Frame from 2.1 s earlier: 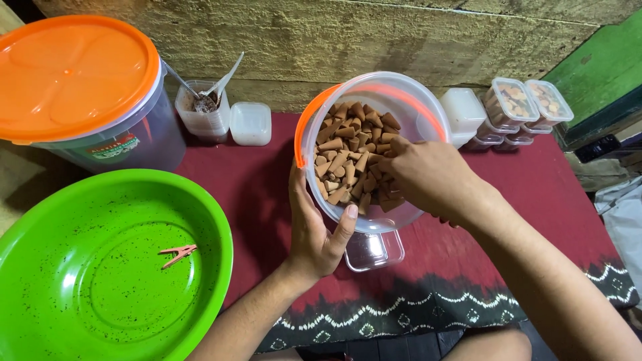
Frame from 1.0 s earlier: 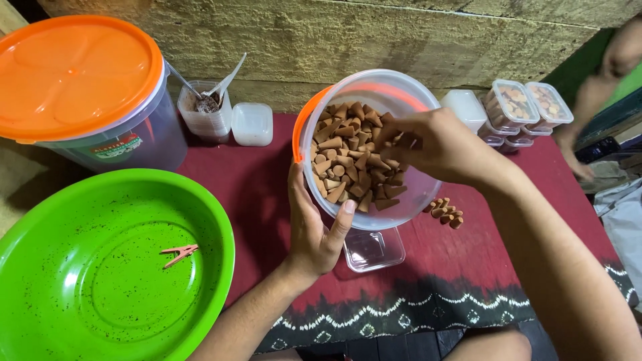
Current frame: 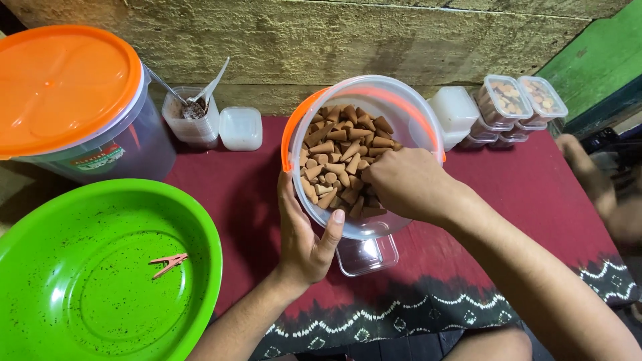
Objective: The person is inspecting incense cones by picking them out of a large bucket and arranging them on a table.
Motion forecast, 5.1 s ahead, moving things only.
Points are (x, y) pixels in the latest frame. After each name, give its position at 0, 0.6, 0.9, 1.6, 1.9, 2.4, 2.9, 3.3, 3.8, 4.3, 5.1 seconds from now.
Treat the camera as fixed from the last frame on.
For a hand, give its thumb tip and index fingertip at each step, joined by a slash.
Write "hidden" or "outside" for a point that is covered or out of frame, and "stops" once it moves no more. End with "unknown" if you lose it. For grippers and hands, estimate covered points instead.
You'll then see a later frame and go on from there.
clear bucket with orange handle: (367, 156) (354, 146) (348, 146) (347, 147) (370, 150) (372, 158) (371, 161) stops
brown incense cone: hidden hidden (476, 194) (462, 201) (466, 194) hidden hidden hidden hidden hidden hidden
left hand: (341, 215)/(288, 165) (332, 208)/(289, 161) (325, 210)/(286, 164) (326, 210)/(286, 165) (345, 211)/(297, 163) (343, 217)/(297, 169) (340, 221)/(297, 170) (337, 220)/(298, 166) (339, 221)/(297, 171) stops
right hand: (385, 184)/(392, 190) (427, 197)/(418, 180) (476, 194)/(477, 186) (484, 200)/(474, 194) (475, 201)/(475, 199) (364, 200)/(361, 178) (356, 192)/(345, 176) (337, 199)/(328, 179) (326, 207)/(325, 198) (326, 174)/(315, 151) (334, 170)/(321, 158)

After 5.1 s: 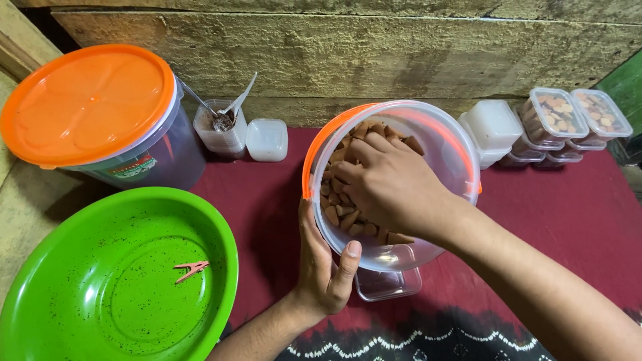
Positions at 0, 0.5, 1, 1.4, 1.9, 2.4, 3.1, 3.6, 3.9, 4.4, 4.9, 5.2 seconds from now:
clear bucket with orange handle: (393, 186) (393, 186) (398, 187) (387, 181) (386, 182) (380, 178) (365, 170) (356, 166) (358, 166) (384, 170) (390, 176) (395, 180)
brown incense cone: hidden hidden hidden hidden hidden (436, 232) (506, 248) (497, 247) (497, 246) (496, 245) (536, 251) (428, 218)
left hand: (355, 246)/(315, 191) (355, 247)/(314, 187) (359, 249)/(318, 191) (351, 241)/(309, 186) (351, 244)/(309, 189) (346, 240)/(304, 184) (340, 239)/(304, 187) (336, 239)/(298, 185) (337, 239)/(299, 186) (352, 239)/(309, 184) (342, 239)/(309, 186) (343, 243)/(311, 190)
right hand: (351, 188)/(339, 175) (334, 184)/(332, 175) (329, 194)/(333, 185) (321, 187)/(328, 186) (321, 179)/(330, 180) (453, 234)/(443, 217) (513, 252)/(517, 245) (501, 255)/(521, 235) (499, 254)/(519, 234) (504, 250)/(509, 235) (553, 254)/(548, 251) (429, 231)/(432, 224)

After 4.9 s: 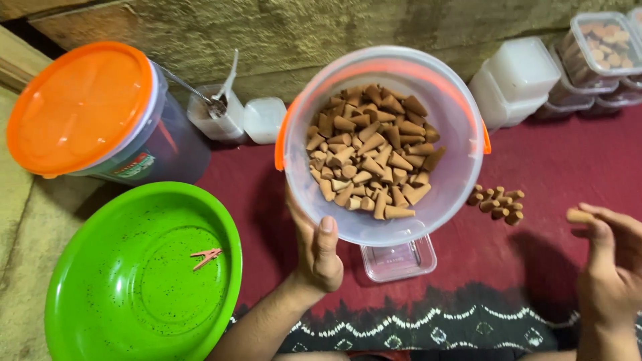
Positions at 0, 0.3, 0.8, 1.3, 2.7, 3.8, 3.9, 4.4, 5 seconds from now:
clear bucket with orange handle: (383, 146) (389, 151) (404, 155) (406, 163) (396, 159) (399, 164) (395, 164) (388, 159) (379, 157)
brown incense cone: (579, 216) (429, 192) hidden hidden hidden hidden hidden hidden hidden
brown incense cone: hidden hidden hidden (363, 176) (526, 213) hidden hidden hidden hidden
brown incense cone: hidden hidden hidden hidden hidden hidden hidden (496, 247) (543, 211)
left hand: (332, 222)/(296, 167) (333, 226)/(298, 172) (350, 234)/(305, 171) (351, 239)/(313, 177) (354, 240)/(309, 175) (352, 238)/(310, 181) (349, 237)/(306, 180) (344, 237)/(303, 176) (348, 236)/(304, 175)
right hand: (601, 218)/(595, 214) (430, 207)/(433, 199) (344, 185)/(336, 180) (361, 188)/(360, 176) (534, 221)/(541, 208) (382, 142)/(378, 139) (377, 143)/(368, 135) (521, 259)/(547, 232) (554, 217)/(557, 214)

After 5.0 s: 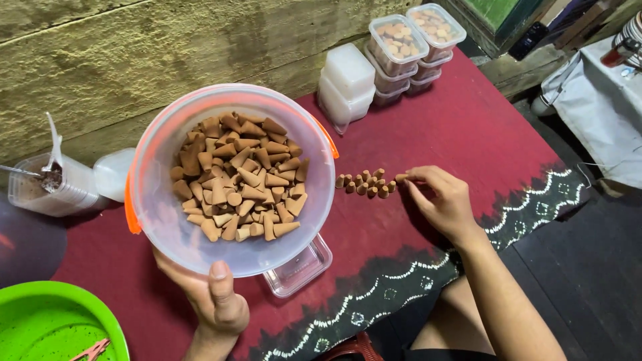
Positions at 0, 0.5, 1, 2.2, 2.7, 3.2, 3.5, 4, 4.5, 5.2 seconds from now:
clear bucket with orange handle: (233, 180) (235, 178) (258, 193) (268, 174) (268, 169) (275, 153) (274, 155) (271, 161) (269, 162) (276, 154)
brown incense cone: hidden hidden hidden hidden (283, 235) (195, 332) (212, 308) hidden hidden (233, 294)
brown incense cone: hidden hidden hidden hidden hidden hidden hidden hidden (295, 221) (231, 318)
left hand: (224, 267)/(158, 224) (222, 264)/(161, 222) (236, 275)/(166, 232) (272, 219)/(267, 215) (271, 226)/(276, 224) (186, 324)/(196, 312) (207, 303)/(216, 300) (293, 271)/(289, 256) (287, 228)/(280, 228) (232, 339)/(231, 315)
right hand: (406, 181)/(406, 178) (401, 154)/(395, 150) (348, 167)/(317, 102) (331, 173)/(309, 114) (330, 171)/(309, 111) (341, 165)/(318, 111) (341, 168)/(316, 115) (340, 170)/(313, 111) (335, 173)/(318, 109) (342, 168)/(319, 112)

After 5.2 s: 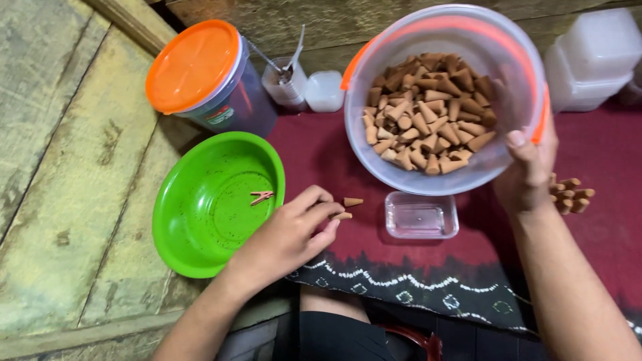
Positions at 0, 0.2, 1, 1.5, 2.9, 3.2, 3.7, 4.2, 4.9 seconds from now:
clear bucket with orange handle: (445, 100) (446, 98) (445, 99) (443, 102) (433, 103) (446, 104) stops
brown incense cone: (343, 216) (353, 202) (351, 208) hidden (348, 213) stops
brown incense cone: hidden hidden hidden hidden (358, 191) (417, 127) hidden hidden hidden
left hand: (338, 226)/(345, 211) (354, 203)/(343, 205) (352, 210)/(347, 210) (416, 203)/(426, 187) (354, 193)/(365, 171) (411, 148)/(423, 126) (423, 109)/(432, 104) (442, 129)/(464, 87) (430, 93)/(432, 92)
right hand: (509, 137)/(517, 71) (508, 134)/(511, 69) (510, 134)/(524, 63) (508, 131)/(529, 64) (499, 128)/(517, 70) (506, 132)/(524, 66) (502, 136)/(526, 69) stops

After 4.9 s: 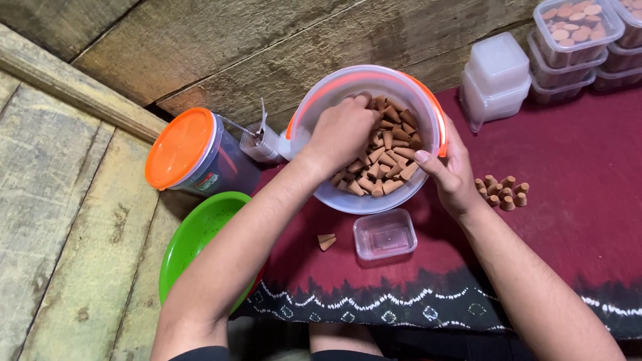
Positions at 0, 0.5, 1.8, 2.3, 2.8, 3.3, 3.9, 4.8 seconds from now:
brown incense cone: hidden (373, 144) (322, 231) (344, 219) stops
left hand: (370, 130)/(372, 129) (370, 141)/(382, 131) (303, 240)/(318, 231) (340, 136)/(345, 137) (354, 120)/(353, 122) (374, 111)/(371, 110) (373, 120)/(386, 107) (382, 121)/(380, 121)

